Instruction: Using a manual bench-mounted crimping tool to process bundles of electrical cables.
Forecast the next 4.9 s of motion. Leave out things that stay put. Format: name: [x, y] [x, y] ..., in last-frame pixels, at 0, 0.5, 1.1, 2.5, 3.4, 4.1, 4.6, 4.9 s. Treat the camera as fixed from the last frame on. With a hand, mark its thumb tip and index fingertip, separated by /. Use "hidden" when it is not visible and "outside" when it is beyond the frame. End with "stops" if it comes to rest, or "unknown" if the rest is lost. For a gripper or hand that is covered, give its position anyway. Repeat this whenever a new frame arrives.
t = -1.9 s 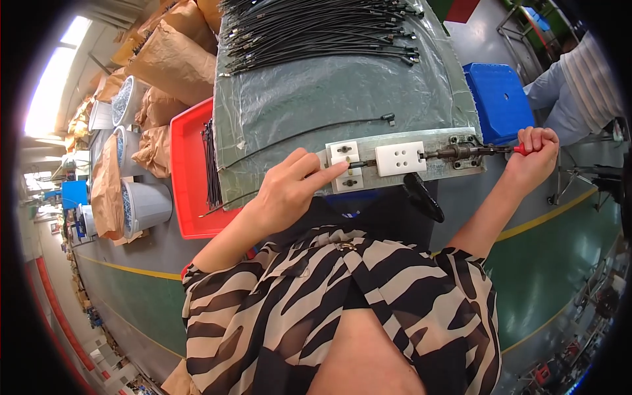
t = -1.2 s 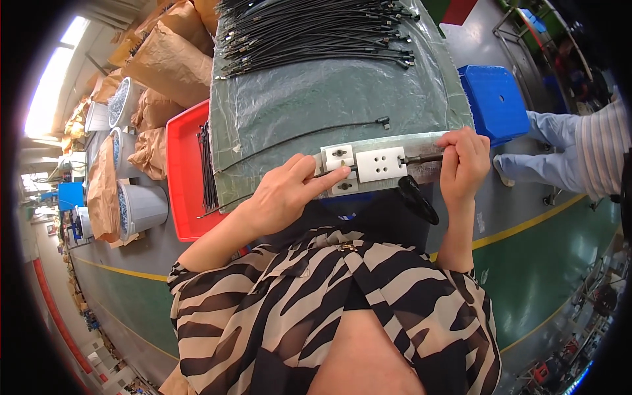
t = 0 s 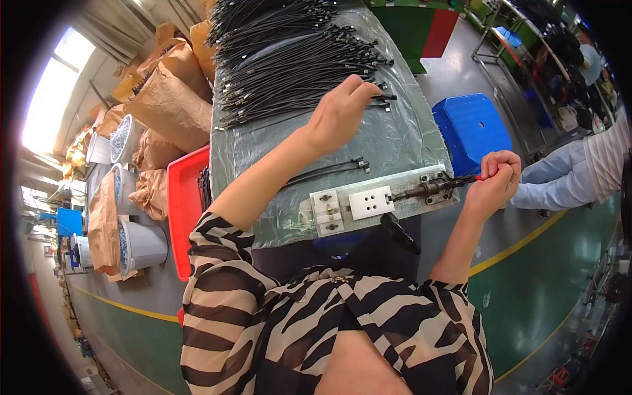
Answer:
red-handled crimping tool lever: [482, 177] [485, 173] [483, 175] [455, 172] [488, 174] stops
black cable with metal end: [308, 110] [273, 222] [271, 232] [271, 218] [287, 182] [286, 188] stops
black cable with metal end: hidden hidden hidden hidden [304, 110] [316, 115] [270, 227] [270, 227]
left hand: [367, 105]/[371, 99] [307, 211]/[326, 202] [309, 226]/[334, 210] [304, 224]/[335, 210] [323, 167]/[325, 163] [361, 120]/[378, 109] [306, 214]/[323, 207] [307, 217]/[327, 209]
right hand: [500, 159]/[497, 158] [502, 156]/[500, 152] [501, 157]/[500, 153] [463, 165]/[455, 161] [506, 157]/[505, 155] [504, 157]/[503, 155] [506, 153]/[505, 150] [505, 154]/[505, 151]

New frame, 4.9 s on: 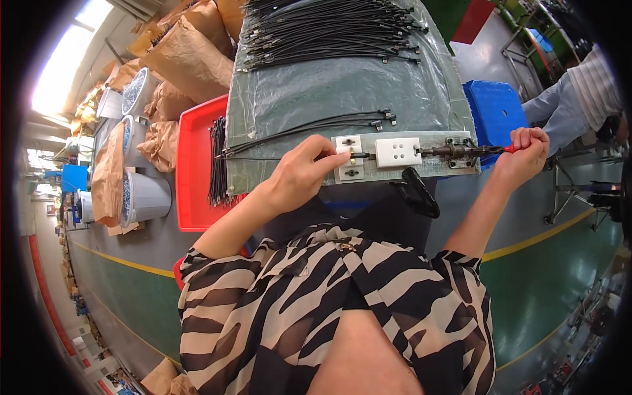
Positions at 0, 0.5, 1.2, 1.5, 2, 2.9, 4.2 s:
red-handled crimping tool lever: [512, 149] [500, 145] [510, 146] [513, 144] [507, 140] hidden [518, 130]
black cable with metal end: [288, 159] [280, 159] [281, 128] [300, 121] [300, 121] hidden hidden
black cable with metal end: hidden hidden hidden [326, 56] [333, 60] [291, 148] [299, 170]
left hand: [326, 162]/[348, 155] [329, 165]/[358, 158] [316, 134]/[335, 123] [352, 115]/[365, 108] [364, 58]/[365, 55] [332, 148]/[348, 138] [314, 176]/[342, 164]

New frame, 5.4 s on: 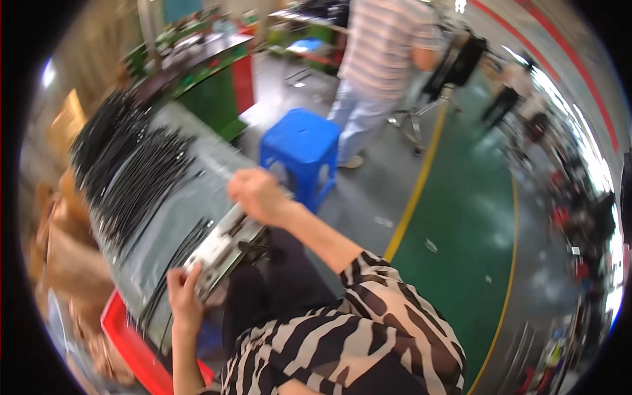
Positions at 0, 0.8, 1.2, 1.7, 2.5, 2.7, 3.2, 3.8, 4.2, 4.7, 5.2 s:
red-handled crimping tool lever: [247, 190] [243, 194] [312, 160] [300, 169] [300, 169] [300, 169] [300, 169] [300, 169] [300, 169] [289, 170] [287, 174]
black cable with metal end: [178, 299] [174, 303] [171, 258] [176, 246] stops
black cable with metal end: hidden hidden hidden hidden hidden hidden hidden hidden [149, 210] [162, 201] [154, 220]
left hand: [188, 284]/[198, 264] [189, 282]/[194, 266] [178, 235]/[183, 224] [187, 315]/[187, 300] [176, 302]/[177, 275] [169, 293]/[173, 266] [182, 300]/[187, 275] [202, 321]/[199, 303] [179, 276]/[176, 268] [195, 182]/[195, 173] [183, 190]/[183, 186]
right hand: [241, 196]/[240, 196] [257, 171]/[257, 176] [321, 149]/[317, 148] [325, 304]/[326, 305] [315, 259]/[311, 261] [312, 250]/[307, 252] [333, 231]/[326, 230] [341, 232]/[338, 233] [327, 169]/[325, 162] [285, 164]/[285, 155] [283, 163]/[282, 158]

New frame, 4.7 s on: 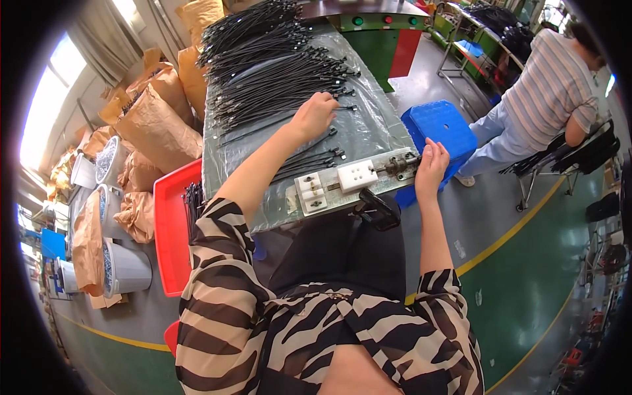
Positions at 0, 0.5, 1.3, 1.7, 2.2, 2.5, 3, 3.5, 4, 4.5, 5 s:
red-handled crimping tool lever: [427, 155] [424, 158] [442, 157] [446, 145] [390, 154] [444, 131] [447, 151] stops
black cable with metal end: [291, 117] [283, 128] [261, 200] [265, 202] [270, 203] [278, 186] [279, 168] hidden hidden hidden hidden
black cable with metal end: hidden hidden hidden hidden hidden hidden hidden [272, 122] [276, 120] [251, 196] [258, 214]
left hand: [333, 116]/[337, 109] [328, 117]/[330, 113] [295, 197]/[315, 188] [291, 205]/[312, 192] [281, 206]/[304, 192] [287, 178]/[297, 175] [307, 160]/[314, 143] [304, 132]/[304, 126] [314, 107]/[319, 104] [290, 181]/[308, 172] [290, 204]/[316, 191]
right hand: [427, 147]/[428, 140] [426, 146]/[425, 141] [452, 151]/[444, 151] [454, 122]/[449, 121] [391, 153]/[387, 152] [444, 129]/[439, 123] [460, 128]/[455, 124] [455, 130]/[452, 125] stops

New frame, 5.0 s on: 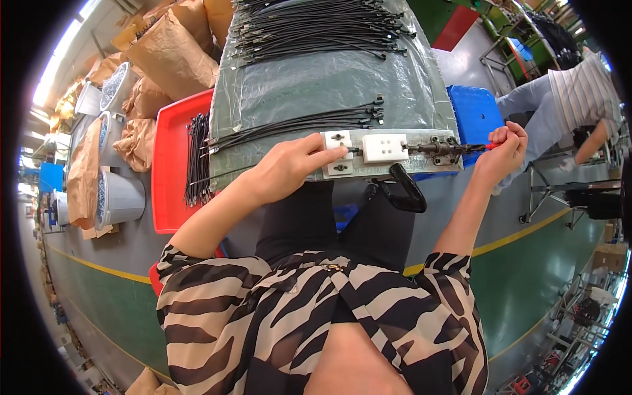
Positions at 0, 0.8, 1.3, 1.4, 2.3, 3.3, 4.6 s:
black cable with metal end: [272, 164] [284, 111] hidden hidden hidden hidden hidden
black cable with metal end: hidden [308, 46] [312, 54] [312, 55] [279, 159] [290, 117] hidden
black cable with metal end: hidden hidden hidden hidden hidden [320, 47] [276, 147]
left hand: [311, 159]/[345, 151] [315, 102]/[341, 93] [359, 55]/[361, 51] [359, 52]/[361, 50] [310, 161]/[343, 152] [331, 104]/[349, 96] [298, 153]/[315, 147]
right hand: [508, 128]/[506, 123] [513, 137]/[514, 136] [511, 140]/[512, 139] [511, 141]/[510, 139] [510, 138]/[511, 136] [510, 134]/[510, 133] [511, 133]/[510, 129]

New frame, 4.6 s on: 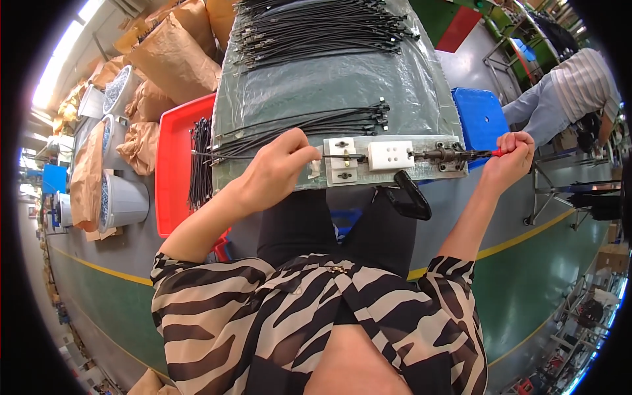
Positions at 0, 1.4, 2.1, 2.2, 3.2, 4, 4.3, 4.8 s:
red-handled crimping tool lever: [500, 153] [495, 154] [508, 160] [508, 160] [493, 159] [500, 159] [492, 148] [489, 137]
small bundle of black cables: [301, 128] [302, 125] [232, 122] [214, 127] hidden hidden hidden hidden
large bunch of black cables: [324, 34] [324, 34] [324, 34] [324, 34] [320, 32] [335, 52] [328, 61] [330, 60]
left hand: [301, 162]/[318, 156] [323, 130]/[339, 102] [236, 129]/[230, 126] [220, 130]/[212, 128] [333, 14]/[312, 4] [339, 54]/[327, 30] [320, 63]/[318, 37] [356, 92]/[360, 87]
right hand: [517, 139]/[516, 135] [513, 139]/[513, 136] [521, 145]/[520, 141] [522, 146]/[522, 143] [512, 148]/[510, 147] [524, 150]/[514, 148] [498, 140]/[493, 132] [493, 128]/[488, 123]

